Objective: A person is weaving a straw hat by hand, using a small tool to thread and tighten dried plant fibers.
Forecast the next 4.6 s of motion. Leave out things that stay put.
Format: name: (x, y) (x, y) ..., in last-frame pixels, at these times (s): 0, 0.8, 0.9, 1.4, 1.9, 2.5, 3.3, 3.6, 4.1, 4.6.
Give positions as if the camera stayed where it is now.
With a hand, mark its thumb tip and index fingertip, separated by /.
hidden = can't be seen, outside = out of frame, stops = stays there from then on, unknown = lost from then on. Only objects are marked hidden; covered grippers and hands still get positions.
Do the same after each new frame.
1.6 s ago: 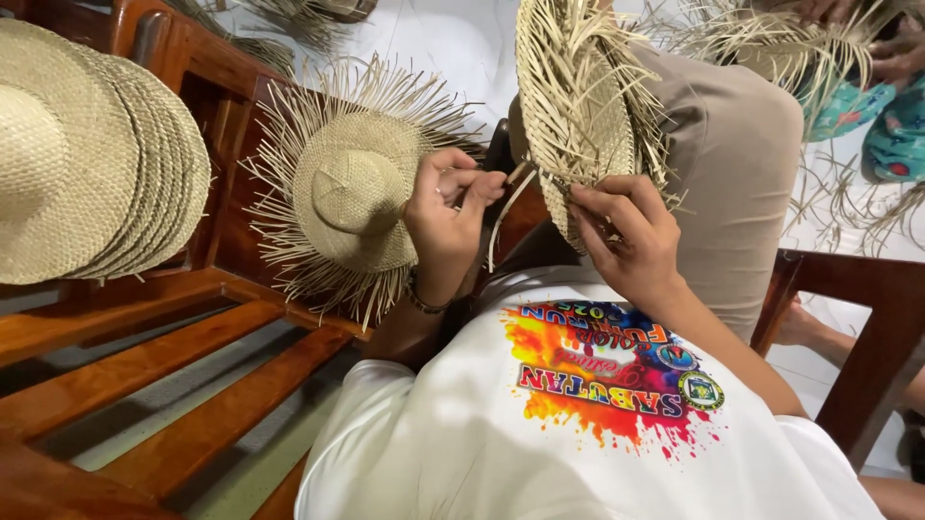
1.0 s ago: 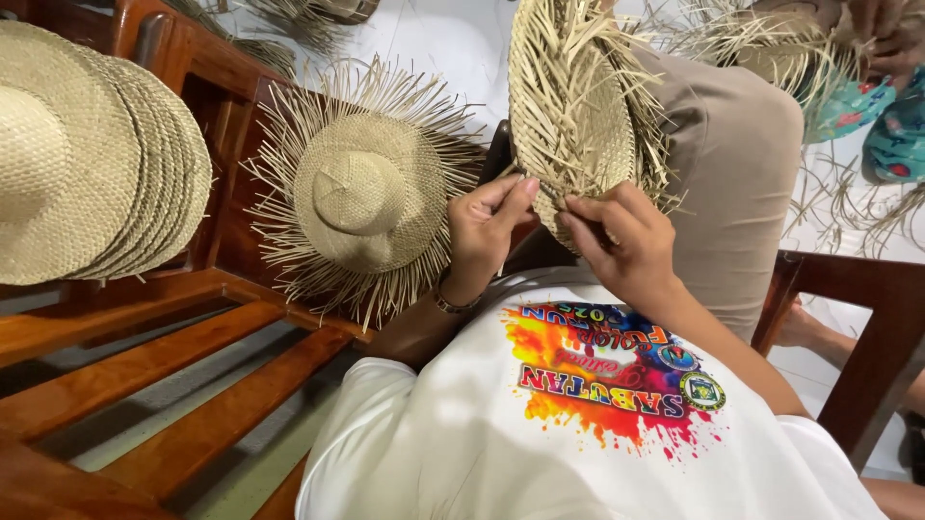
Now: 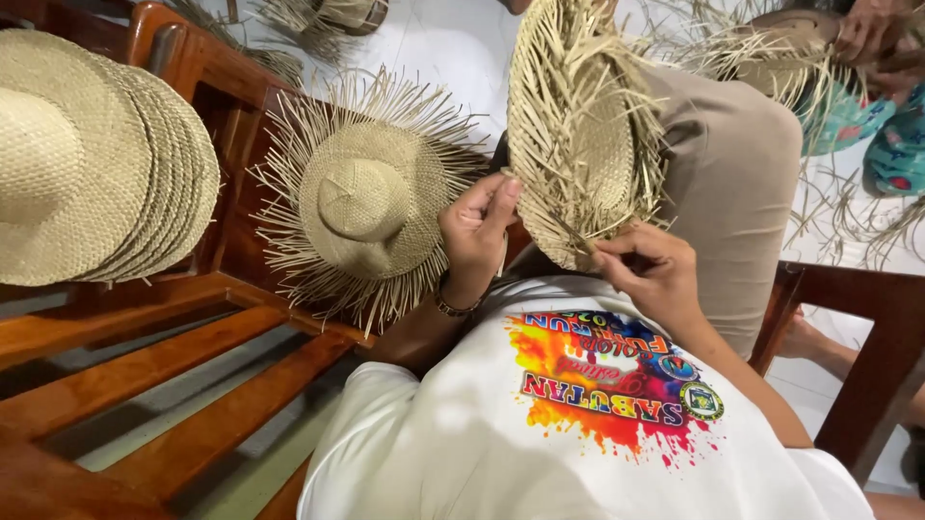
small wooden-handled weaving tool: (590, 246) (600, 217) (601, 215) (572, 214) stops
left hand: (513, 184)/(520, 182) (527, 194)/(525, 179) (527, 198)/(523, 182) (524, 202)/(521, 176) (526, 212)/(523, 185) stops
right hand: (594, 254)/(597, 244) (608, 240)/(603, 214) (600, 237)/(603, 201) (589, 238)/(570, 218) (593, 241)/(573, 224) (598, 247)/(575, 224) (605, 246)/(575, 224) (594, 244)/(573, 225) (593, 239)/(575, 224) (603, 246)/(577, 227)

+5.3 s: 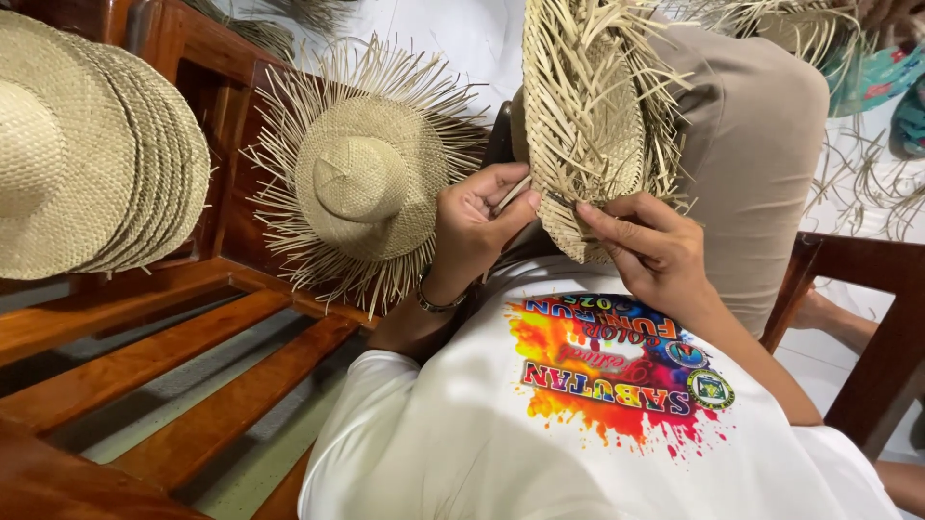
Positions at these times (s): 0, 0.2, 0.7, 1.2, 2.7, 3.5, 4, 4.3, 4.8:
straw hat with inward-folded fibers: (593, 118) (594, 119) (591, 118) (586, 118) (583, 115) (585, 115) (575, 117) (578, 115) (574, 123)
small wooden-handled weaving tool: (569, 202) (568, 201) (558, 196) (557, 193) (553, 190) (552, 189) (552, 190) (552, 191) (570, 207)
left hand: (531, 194)/(528, 170) (528, 191)/(527, 168) (530, 193)/(527, 168) (530, 190)/(527, 164) (520, 176)/(527, 174) (521, 177)/(527, 176) (524, 190)/(530, 185) (529, 198)/(529, 191) (533, 205)/(531, 203)
right hand: (597, 227)/(578, 208) (592, 222)/(573, 207) (593, 220)/(565, 206) (596, 226)/(568, 208) (586, 221)/(558, 202) (584, 216)/(560, 200) (580, 214)/(560, 203) (578, 211)/(559, 202) (571, 219)/(573, 207)

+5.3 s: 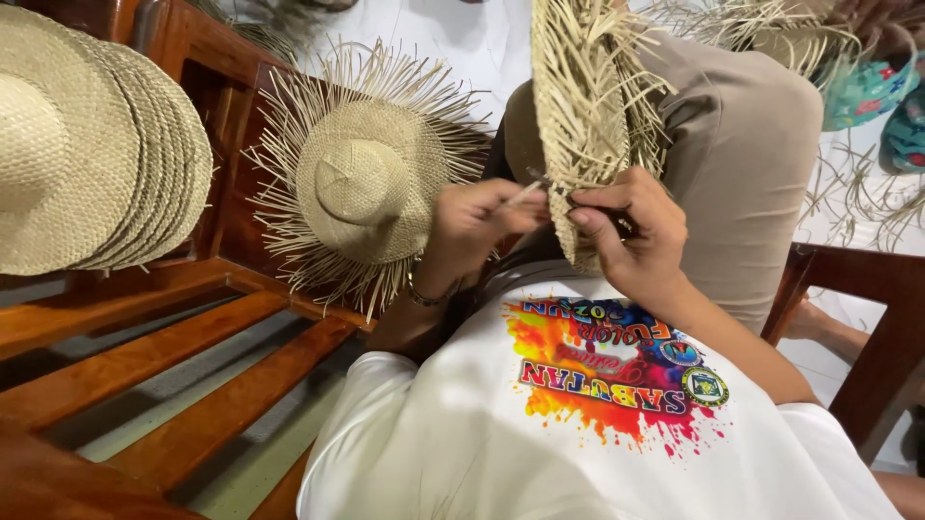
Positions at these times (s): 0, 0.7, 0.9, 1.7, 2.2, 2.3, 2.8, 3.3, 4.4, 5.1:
straw hat with inward-folded fibers: (590, 118) (598, 118) (592, 107) (601, 107) (597, 110) (595, 110) (598, 108) (600, 107) (603, 104) (583, 106)
small wooden-handled weaving tool: (593, 207) (604, 198) (602, 200) (605, 198) (602, 201) (600, 201) (593, 205) (595, 206) (591, 214) (593, 238)
left hand: (534, 217)/(539, 198) (514, 217)/(520, 222) (529, 190)/(530, 178) (534, 181)/(535, 171) (527, 181)/(529, 171) (531, 184)/(530, 172) (522, 169)/(537, 150) (526, 176)/(549, 166) (547, 175)/(537, 211) (509, 166)/(519, 173)
right hand: (572, 203)/(571, 194) (584, 195)/(586, 183) (576, 201)/(579, 189) (584, 198)/(588, 186) (579, 202)/(582, 190) (576, 203)/(578, 191) (573, 207)/(574, 193) (572, 206)/(573, 197) (584, 211)/(578, 201) (604, 249)/(600, 236)

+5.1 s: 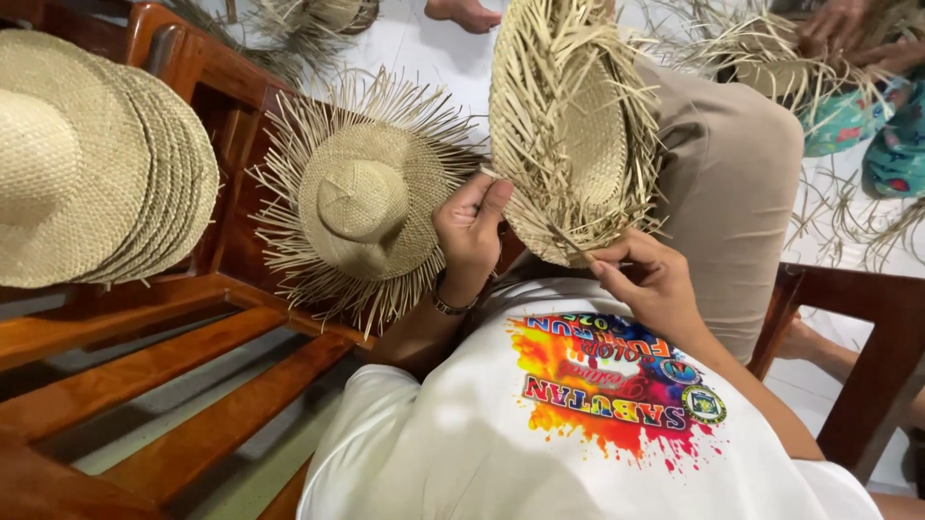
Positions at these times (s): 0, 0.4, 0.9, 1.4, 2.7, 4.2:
straw hat with inward-folded fibers: (574, 130) (570, 131) (571, 134) (579, 137) (590, 204) (595, 164)
small wooden-handled weaving tool: (585, 254) (585, 256) (593, 264) (697, 188) (643, 80) (741, 34)
left hand: (505, 185)/(515, 192) (503, 186)/(497, 160) (493, 173)/(503, 160) (496, 190)/(504, 174) (542, 139)/(543, 127) (531, 92)/(536, 83)
right hand: (596, 265)/(593, 253) (598, 268)/(598, 260) (598, 276)/(598, 264) (667, 201)/(676, 193) (608, 106)/(615, 103) (676, 76)/(692, 64)

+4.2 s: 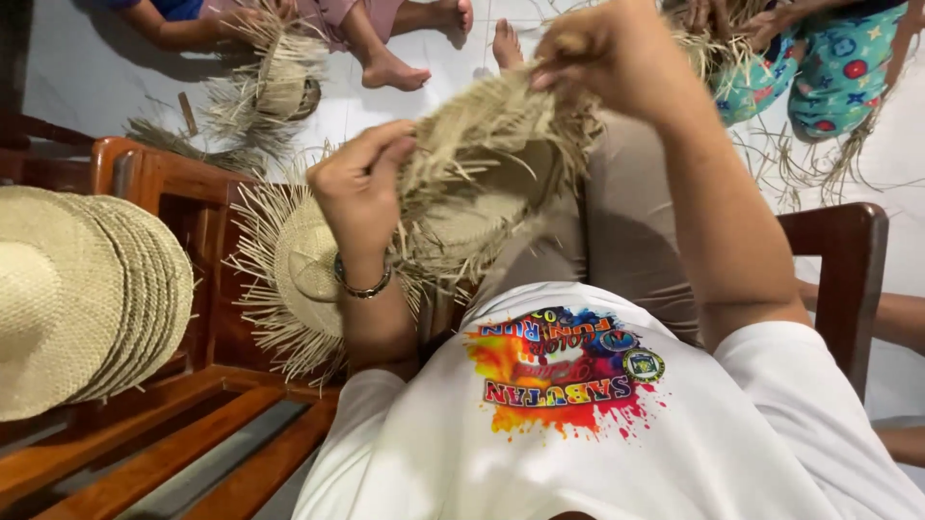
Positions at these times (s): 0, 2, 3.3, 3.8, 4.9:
straw hat with inward-folded fibers: (484, 176) (36, 302) outside outside outside
small wooden-handled weaving tool: (567, 46) (587, 119) (568, 131) (574, 132) (559, 132)
left hand: (407, 132)/(408, 124) outside outside (13, 278)/outside (110, 256)/(55, 232)
right hand: (531, 90)/(538, 78) (563, 141)/(552, 146) (544, 149)/(535, 153) (550, 146)/(539, 152) (538, 149)/(527, 155)

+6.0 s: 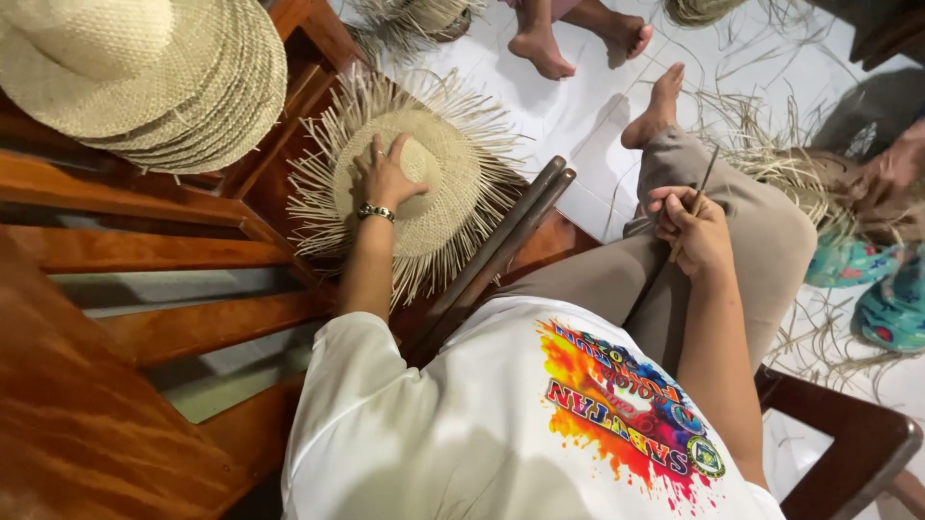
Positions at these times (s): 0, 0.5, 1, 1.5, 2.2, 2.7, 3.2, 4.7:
straw hat with fringed brim: (408, 181) (390, 138) (379, 117) (447, 125) (471, 139) (492, 165) (487, 176) (371, 199)
left hand: (428, 190)/(402, 134) (381, 127)/(343, 72) (339, 105)/(309, 56) (429, 118)/(393, 44) (460, 142)/(429, 60) (481, 146)/(465, 91) (499, 190)/(509, 171) (494, 114)/(462, 76)
right hand: (668, 195)/(656, 191) (670, 198)/(657, 199) (657, 199)/(652, 199) (540, 157)/(528, 150) (547, 177)/(542, 173) (550, 200)/(556, 173) (529, 199)/(524, 194) (709, 229)/(724, 211)

